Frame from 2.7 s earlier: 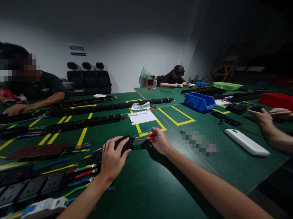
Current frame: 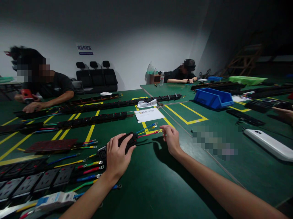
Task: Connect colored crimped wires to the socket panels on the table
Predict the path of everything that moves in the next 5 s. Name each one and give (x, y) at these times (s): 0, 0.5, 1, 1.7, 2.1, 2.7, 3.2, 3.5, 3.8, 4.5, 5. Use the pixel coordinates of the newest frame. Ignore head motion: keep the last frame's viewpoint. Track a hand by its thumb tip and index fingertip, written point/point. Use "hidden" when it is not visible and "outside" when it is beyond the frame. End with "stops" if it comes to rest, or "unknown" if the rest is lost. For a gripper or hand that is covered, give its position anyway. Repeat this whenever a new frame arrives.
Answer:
right hand: (164, 127)/(161, 128) (160, 132)/(158, 125) (154, 138)/(152, 121) (153, 137)/(157, 119) (154, 136)/(150, 128) (154, 136)/(150, 130) (155, 136)/(151, 128) (155, 135)/(151, 127) (155, 133)/(152, 126) (154, 129)/(157, 132) (154, 130)/(155, 133)

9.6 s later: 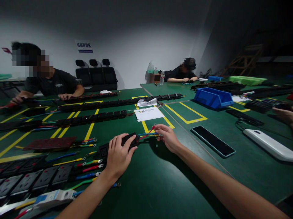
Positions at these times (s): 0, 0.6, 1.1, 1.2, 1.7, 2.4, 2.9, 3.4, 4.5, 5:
right hand: (155, 131)/(154, 129) (159, 128)/(155, 127) (158, 128)/(154, 126) (159, 129)/(154, 126) (158, 129)/(153, 125) (157, 132)/(154, 126) (157, 132)/(154, 127) (159, 128)/(157, 125) (156, 132)/(157, 134) (155, 133)/(157, 135)

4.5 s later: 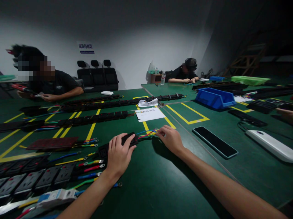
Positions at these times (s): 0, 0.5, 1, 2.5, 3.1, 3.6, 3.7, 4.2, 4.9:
right hand: (157, 133)/(158, 135) (157, 134)/(158, 135) (158, 131)/(156, 128) (157, 132)/(156, 123) (158, 133)/(157, 131) (156, 134)/(152, 127) (156, 134)/(152, 127) (155, 133)/(156, 133) (156, 134)/(156, 132)

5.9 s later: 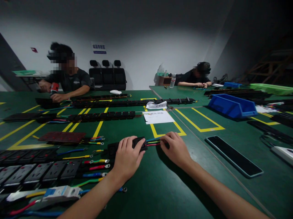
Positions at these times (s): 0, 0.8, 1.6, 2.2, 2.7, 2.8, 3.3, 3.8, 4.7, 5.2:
right hand: (162, 141)/(161, 141) (162, 139)/(159, 137) (163, 138)/(163, 139) (159, 143)/(157, 128) (163, 138)/(161, 132) (162, 139)/(159, 134) (159, 140)/(157, 134) (158, 141)/(157, 135) (161, 142)/(158, 134) (168, 142)/(162, 132)

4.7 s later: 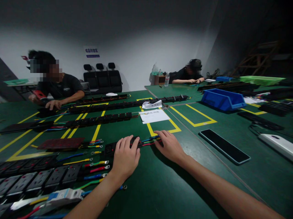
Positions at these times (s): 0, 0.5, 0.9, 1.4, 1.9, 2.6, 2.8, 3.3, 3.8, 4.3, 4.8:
right hand: (157, 140)/(154, 133) (164, 139)/(157, 131) (163, 141)/(157, 131) (161, 141)/(155, 129) (163, 139)/(158, 129) (163, 141)/(157, 129) (163, 140)/(156, 130) (164, 140)/(158, 130) (162, 141)/(156, 130) (164, 140)/(158, 130) (161, 138)/(158, 133)

